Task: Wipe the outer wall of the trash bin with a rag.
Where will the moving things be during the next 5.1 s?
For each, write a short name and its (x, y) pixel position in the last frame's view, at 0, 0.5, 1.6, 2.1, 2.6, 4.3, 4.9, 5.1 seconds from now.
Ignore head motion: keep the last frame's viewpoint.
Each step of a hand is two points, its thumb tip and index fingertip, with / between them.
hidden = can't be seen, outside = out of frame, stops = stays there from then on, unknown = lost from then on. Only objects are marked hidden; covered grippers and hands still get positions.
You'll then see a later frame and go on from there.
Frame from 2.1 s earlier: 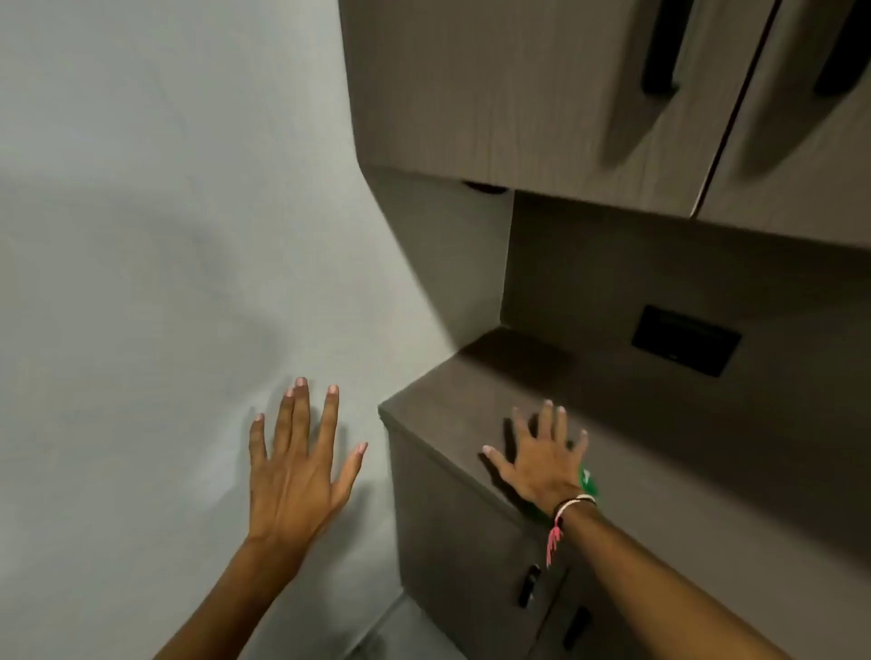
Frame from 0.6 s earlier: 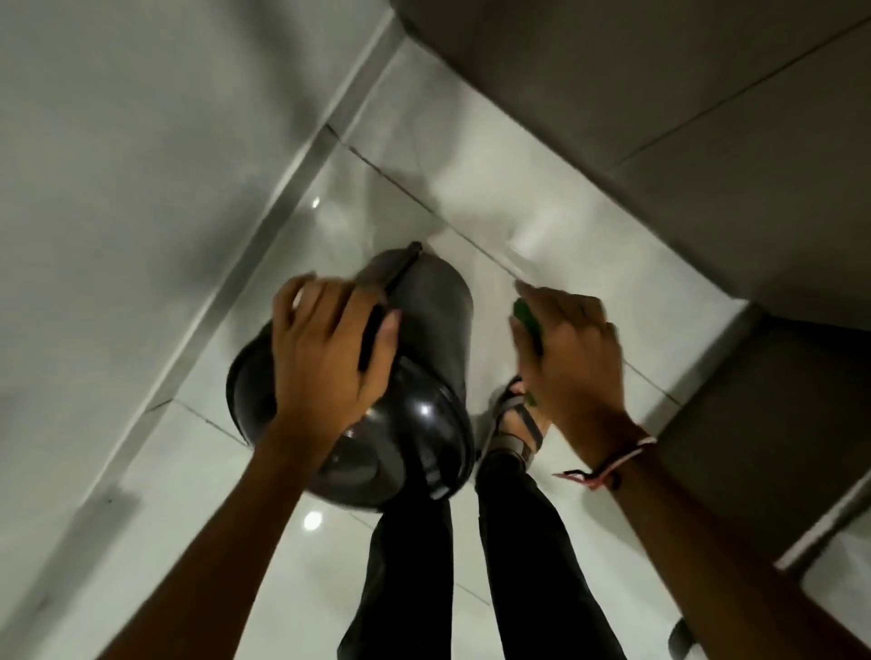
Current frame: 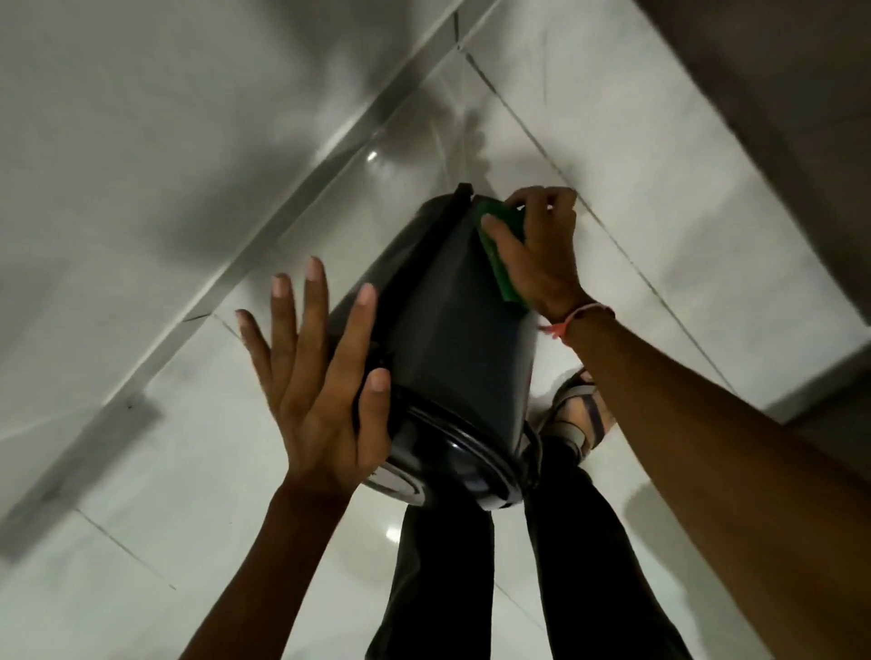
black pedal trash bin: (435, 354) (425, 339) (431, 332) (442, 336) (463, 342) hidden (465, 356) (470, 363)
green rag: (499, 245) (501, 237) (469, 261) (537, 307) hidden hidden (589, 271) (603, 307)
left hand: (366, 352)/(348, 276) (403, 352)/(397, 273) (292, 305)/(269, 244) (290, 300)/(329, 293) (324, 316)/(340, 322) unknown
right hand: (482, 222)/(505, 210) (489, 208)/(496, 200) (444, 254)/(441, 220) (527, 294)/(522, 268) (525, 348)/(516, 353) unknown

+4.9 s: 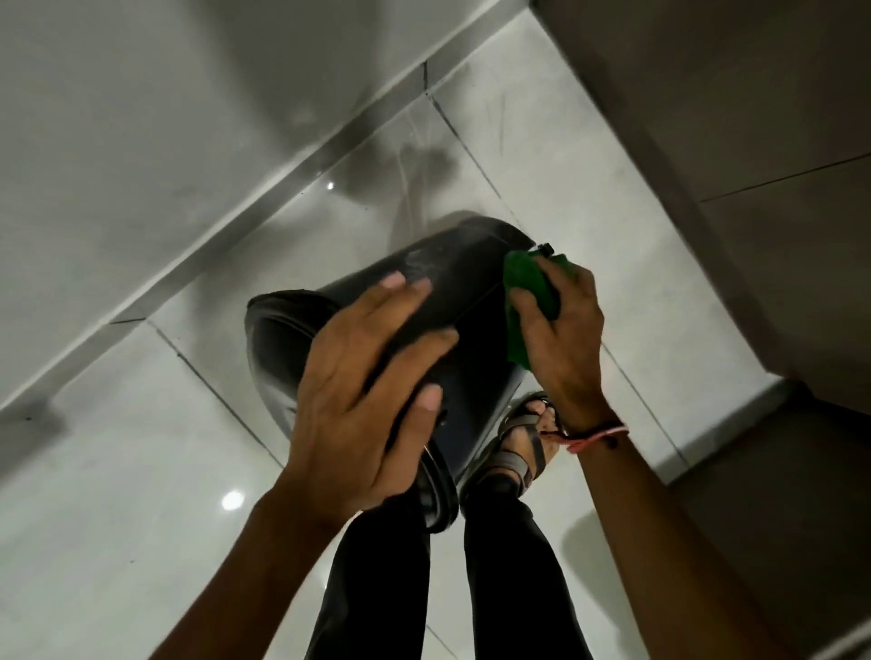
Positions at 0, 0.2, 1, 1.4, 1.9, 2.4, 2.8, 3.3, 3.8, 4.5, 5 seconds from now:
black pedal trash bin: (408, 354) (413, 360) (423, 397) (431, 400) (435, 434) (441, 429) (430, 437) (418, 435) (426, 427) (429, 431) (422, 431)
green rag: (531, 297) (543, 331) (544, 363) (525, 381) (508, 424) (515, 451) (450, 348) (470, 326) (484, 325) (454, 323) (561, 391)
left hand: (426, 371)/(436, 323) (386, 347)/(350, 275) (394, 393)/(351, 328) (396, 394)/(353, 328) (421, 432)/(383, 353) (462, 434)/(415, 342) (442, 431)/(400, 346) (416, 432)/(378, 350) (411, 440)/(376, 349) (435, 435)/(414, 346) (469, 456)/(443, 442)
right hand: (517, 296)/(530, 262) (530, 322)/(538, 293) (541, 366)/(548, 339) (516, 376)/(522, 345) (496, 429)/(492, 389) (496, 467)/(492, 408) (433, 341)/(419, 322) (460, 315)/(460, 320) (467, 313)/(473, 329) (428, 305)/(431, 317) (553, 391)/(559, 375)

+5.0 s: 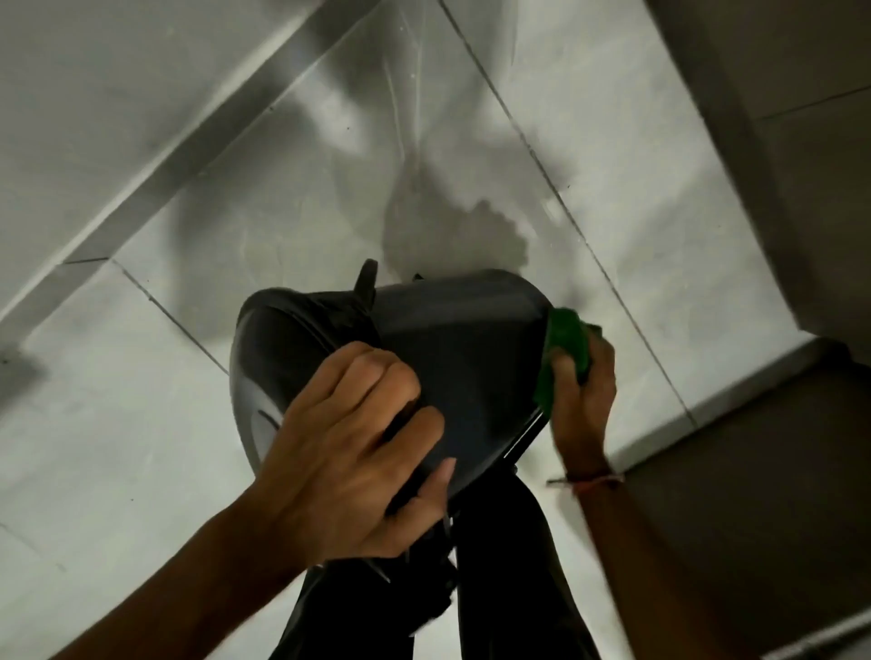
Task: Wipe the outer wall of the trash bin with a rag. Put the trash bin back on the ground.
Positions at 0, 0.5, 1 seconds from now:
black pedal trash bin: (401, 395) (388, 355) (481, 337)
green rag: (563, 351) (653, 285) hidden
left hand: (444, 436)/(416, 416) (495, 167)/(433, 231) outside
right hand: (554, 352)/(563, 332) (706, 269)/(668, 243) unknown

